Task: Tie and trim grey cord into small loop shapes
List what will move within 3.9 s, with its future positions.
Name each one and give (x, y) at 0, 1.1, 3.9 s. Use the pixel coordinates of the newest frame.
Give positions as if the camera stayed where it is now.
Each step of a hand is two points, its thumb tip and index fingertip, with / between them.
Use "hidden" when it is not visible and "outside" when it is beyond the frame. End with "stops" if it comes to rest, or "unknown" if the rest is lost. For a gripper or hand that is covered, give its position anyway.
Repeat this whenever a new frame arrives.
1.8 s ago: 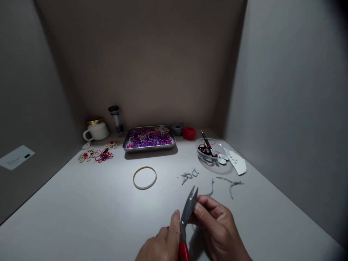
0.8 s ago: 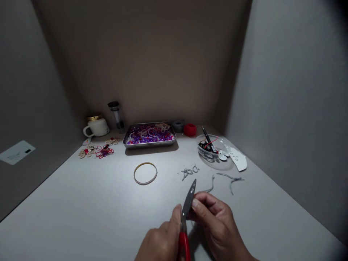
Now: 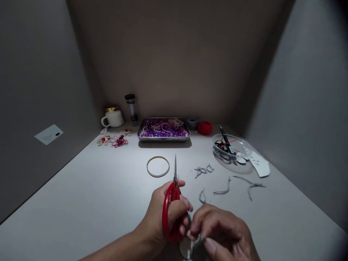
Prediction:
red-handled scissors: (175, 197) (181, 202) (198, 222)
short grey cord: (192, 233) (192, 210) (217, 193)
left hand: (191, 200)/(184, 184) (192, 200)/(187, 180) (188, 235)/(197, 201)
right hand: (205, 236)/(200, 241) (190, 207)/(190, 217) (217, 190)/(215, 200)

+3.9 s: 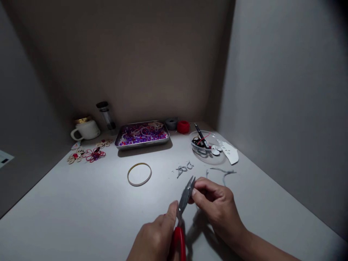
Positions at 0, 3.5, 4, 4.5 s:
red-handled scissors: (179, 225) hidden (172, 215) (102, 192)
short grey cord: (192, 192) (192, 194) (186, 197) (193, 199)

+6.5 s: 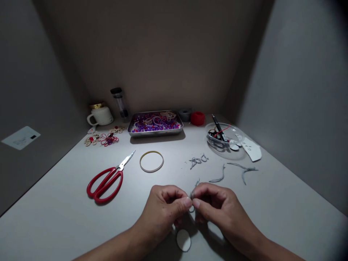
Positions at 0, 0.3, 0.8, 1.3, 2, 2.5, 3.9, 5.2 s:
thin roll of white tape with yellow core: (152, 162) (152, 162) (152, 162) (152, 162) (152, 162) (152, 162) (152, 162) (163, 165)
left hand: (196, 200)/(189, 212) (196, 201)/(188, 212) (196, 200)/(188, 213) (195, 203)/(191, 213) (195, 201)/(190, 214) (196, 203)/(192, 203) (185, 200)/(191, 213) (159, 174)/(161, 179)

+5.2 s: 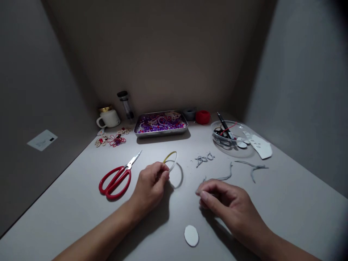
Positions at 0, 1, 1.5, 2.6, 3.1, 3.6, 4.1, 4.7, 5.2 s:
thin roll of white tape with yellow core: (169, 163) (175, 166) (172, 165) (174, 165) (184, 170) (185, 173) (184, 175) (183, 176) (182, 171)
short grey cord: (198, 194) (184, 195) (184, 194) (185, 186) (191, 176) (183, 186) (182, 192) (182, 192) (186, 186)
left hand: (165, 172)/(168, 176) (177, 178)/(182, 183) (177, 179)/(182, 184) (179, 178)/(183, 183) (176, 178)/(181, 185) (179, 182)/(183, 182) (181, 184)/(181, 189) (175, 190)/(185, 188) (174, 179)/(185, 168)
right hand: (198, 192)/(200, 200) (191, 196)/(185, 197) (191, 198)/(185, 198) (191, 186)/(189, 190) (195, 178)/(193, 182) (188, 188)/(182, 189) (187, 192)/(182, 192) (188, 193)/(184, 195) (190, 187)/(188, 191)

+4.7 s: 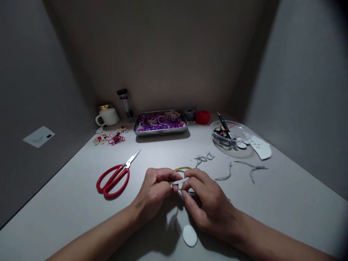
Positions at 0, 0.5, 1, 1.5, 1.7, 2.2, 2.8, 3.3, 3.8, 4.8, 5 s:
thin roll of white tape with yellow core: (183, 175) (182, 170) (180, 168) (179, 168) (179, 166) (183, 161) (183, 159) (177, 167) (182, 175) stops
short grey cord: (181, 191) (185, 185) (188, 184) (191, 183) (191, 183) (193, 179) (189, 177) (181, 189) (185, 190) (184, 195) (184, 195)
left hand: (174, 190)/(185, 187) (173, 178)/(185, 167) (163, 172)/(165, 174) (155, 157)/(155, 168) (155, 161)/(159, 161) (155, 174)/(153, 172) (168, 187)/(170, 181) (181, 183)/(177, 184) (182, 188)/(178, 189) (177, 194)/(186, 199) (177, 194)/(184, 200)
right hand: (187, 193)/(183, 195) (190, 186)/(188, 191) (191, 184)/(191, 189) (194, 182)/(197, 190) (194, 180)/(197, 188) (196, 176)/(197, 185) (194, 178)/(193, 183) (189, 189)/(185, 192) (188, 185)/(189, 192) (187, 194)/(183, 200) (187, 193)/(182, 199)

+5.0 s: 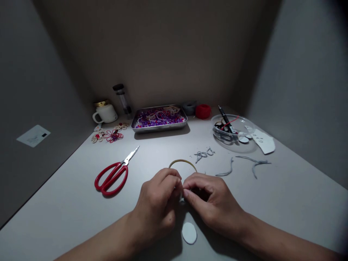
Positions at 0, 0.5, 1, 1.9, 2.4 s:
short grey cord: (182, 192) (184, 184) (184, 185) (182, 188) (184, 184)
left hand: (175, 192)/(182, 198) (188, 187)/(181, 189) (185, 179)/(181, 184) (183, 178)/(177, 182) (183, 180)/(179, 179)
right hand: (186, 190)/(181, 196) (185, 179)/(183, 185) (185, 179)/(182, 183) (185, 188)/(181, 192) (188, 177)/(187, 182)

